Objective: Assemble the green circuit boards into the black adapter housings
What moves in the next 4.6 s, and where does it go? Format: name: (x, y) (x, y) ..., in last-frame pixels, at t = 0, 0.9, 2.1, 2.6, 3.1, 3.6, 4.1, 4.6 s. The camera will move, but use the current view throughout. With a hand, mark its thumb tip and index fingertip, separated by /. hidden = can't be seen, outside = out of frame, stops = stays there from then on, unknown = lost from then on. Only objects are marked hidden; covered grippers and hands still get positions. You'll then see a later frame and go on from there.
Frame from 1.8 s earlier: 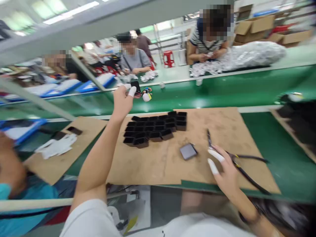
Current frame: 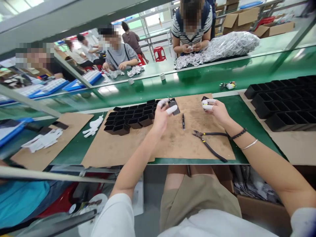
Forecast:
black power adapter: (173, 107) (99, 121) stops
green circuit board with plug cover: (206, 104) (233, 94) (183, 126) (162, 143) (177, 151) (185, 152) (183, 153) (180, 149)
green circuit board with plug cover: (230, 86) (218, 85) (196, 107) stops
black adapter housing: (158, 112) (158, 112) (158, 112) (180, 138) (186, 145) (188, 147) (187, 148) (182, 146)
left hand: (174, 106)/(167, 98) (213, 85)/(213, 86) (182, 143)/(169, 124) (182, 149)/(176, 129) (186, 155)/(182, 134) (192, 158)/(187, 134) (190, 157)/(186, 135) (189, 156)/(183, 133)
right hand: (201, 107)/(204, 102) (226, 94)/(228, 94) (193, 124)/(194, 114) (181, 148)/(184, 123) (189, 159)/(194, 133) (196, 160)/(201, 132) (193, 160)/(198, 136) (190, 158)/(186, 132)

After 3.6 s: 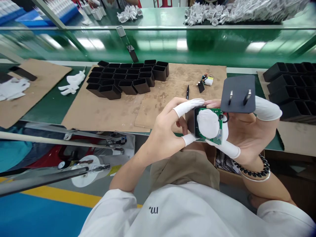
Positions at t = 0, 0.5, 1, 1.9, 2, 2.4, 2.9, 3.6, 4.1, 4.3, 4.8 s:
green circuit board with plug cover: (209, 124) (205, 124) (198, 121) (191, 121) (190, 120) (186, 116) hidden hidden hidden hidden hidden
black adapter housing: (194, 122) (193, 123) (189, 120) (186, 122) (186, 121) (182, 118) (187, 112) (183, 113) (174, 117) (172, 122) (168, 121)
left hand: (202, 134)/(205, 103) (200, 132)/(204, 104) (195, 131)/(195, 104) (191, 133)/(189, 112) (190, 130)/(189, 111) (183, 128)/(183, 113) (172, 122)/(171, 113) (169, 122)/(170, 114) (181, 132)/(172, 106) (180, 132)/(181, 113) (180, 132)/(179, 114)
right hand: (209, 136)/(242, 97) (204, 137)/(233, 103) (198, 134)/(208, 98) (197, 124)/(196, 119) (199, 122)/(194, 118) (185, 125)/(184, 118) (188, 126)/(184, 118) (194, 114)/(182, 117) (184, 126)/(190, 120) (179, 131)/(182, 126) (176, 130)/(172, 125)

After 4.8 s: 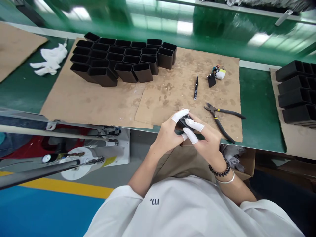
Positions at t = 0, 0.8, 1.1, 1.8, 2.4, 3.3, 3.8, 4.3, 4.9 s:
green circuit board with plug cover: (219, 73) (219, 73) (219, 73) (219, 73) (219, 73) (219, 73) (219, 73) (220, 85) (221, 123)
black adapter housing: (184, 122) (196, 120) (195, 123) (196, 132) (184, 129) outside (178, 36) stops
black adapter housing: (143, 72) (143, 72) (143, 72) (143, 72) (143, 72) (140, 74) (187, 102) (185, 109) (195, 122)
left hand: (187, 131)/(188, 111) (169, 127)/(160, 105) (195, 142)/(188, 112) (205, 149)/(189, 119) (180, 130)/(180, 116) (147, 75)/(149, 77) (174, 109)/(178, 83) (190, 120)/(188, 98) (202, 135)/(201, 106)
right hand: (186, 130)/(181, 124) (194, 122)/(192, 121) (201, 120)/(204, 119) (215, 132)/(202, 123) (202, 135)/(199, 125) (234, 34)/(241, 41) unknown

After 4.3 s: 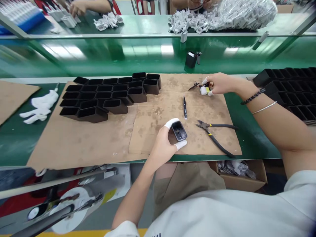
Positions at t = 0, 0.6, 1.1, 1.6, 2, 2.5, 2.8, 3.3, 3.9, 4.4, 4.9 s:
green circuit board with plug cover: (205, 106) (210, 161) (209, 204) (206, 205) (206, 204) (209, 204) (212, 207) (189, 160) (189, 147) (188, 136) hidden
black adapter housing: (178, 132) (187, 150) (185, 172) (185, 174) (184, 177) (189, 185) (191, 183) (187, 160) (182, 148) (185, 140) (180, 141)
left hand: (184, 142)/(178, 120) (198, 162)/(190, 133) (198, 178)/(194, 148) (203, 181)/(194, 148) (204, 182)/(195, 149) (209, 190)/(200, 156) (204, 186)/(201, 159) (201, 178)/(187, 141) (182, 151)/(183, 132) (186, 148)/(182, 128) (160, 143)/(153, 130)

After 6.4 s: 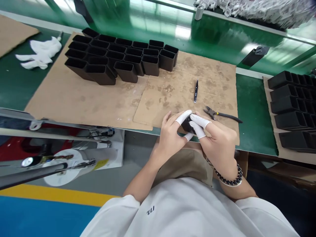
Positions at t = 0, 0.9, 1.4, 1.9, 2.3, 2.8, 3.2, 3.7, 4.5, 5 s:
green circuit board with plug cover: hidden (292, 71) (292, 71) (292, 71) (292, 71) (292, 71) (292, 71) (292, 71) (292, 71) (259, 80)
black adapter housing: (188, 124) (185, 119) (186, 119) (185, 117) (191, 128) (200, 143) (203, 166) (190, 140) (210, 25) (210, 25)
left hand: (187, 129)/(190, 113) (184, 127)/(186, 109) (182, 128)/(187, 107) (185, 131)/(181, 102) (196, 137)/(188, 111) (228, 167)/(206, 132) (229, 189)/(205, 142) (183, 122)/(196, 131) (141, 102)/(134, 94) (142, 81)/(139, 72)
right hand: (196, 122)/(186, 117) (187, 127)/(186, 119) (185, 123)/(183, 117) (186, 123)/(184, 119) (194, 122)/(197, 122) (201, 135)/(198, 133) (210, 167)/(213, 163) (210, 158)/(209, 136) (240, 57)/(243, 39) unknown

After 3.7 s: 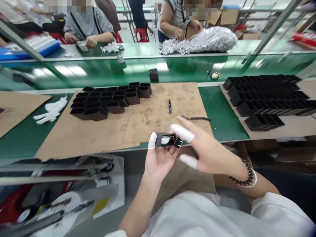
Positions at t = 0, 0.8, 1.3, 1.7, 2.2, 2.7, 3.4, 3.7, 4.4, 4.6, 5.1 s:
green circuit board with plug cover: (215, 76) (215, 76) (204, 86) (196, 93) (199, 97) (183, 128) (186, 135) (189, 135) (185, 134) (184, 135) (187, 137)
black adapter housing: (163, 140) (152, 72) stops
black adapter housing: (132, 97) (132, 97) (132, 97) (140, 98) (162, 128) (170, 133) stops
left hand: (157, 128)/(169, 133) (125, 123)/(120, 119) (126, 109)/(122, 104) (135, 100)/(139, 101) (164, 138)/(153, 113) (178, 141)/(171, 121) (176, 142)/(173, 122) (176, 142)/(173, 122) (177, 141)/(174, 121) (177, 141)/(174, 121) (172, 140)/(172, 121)
right hand: (179, 148)/(168, 130) (196, 75)/(194, 65) unknown

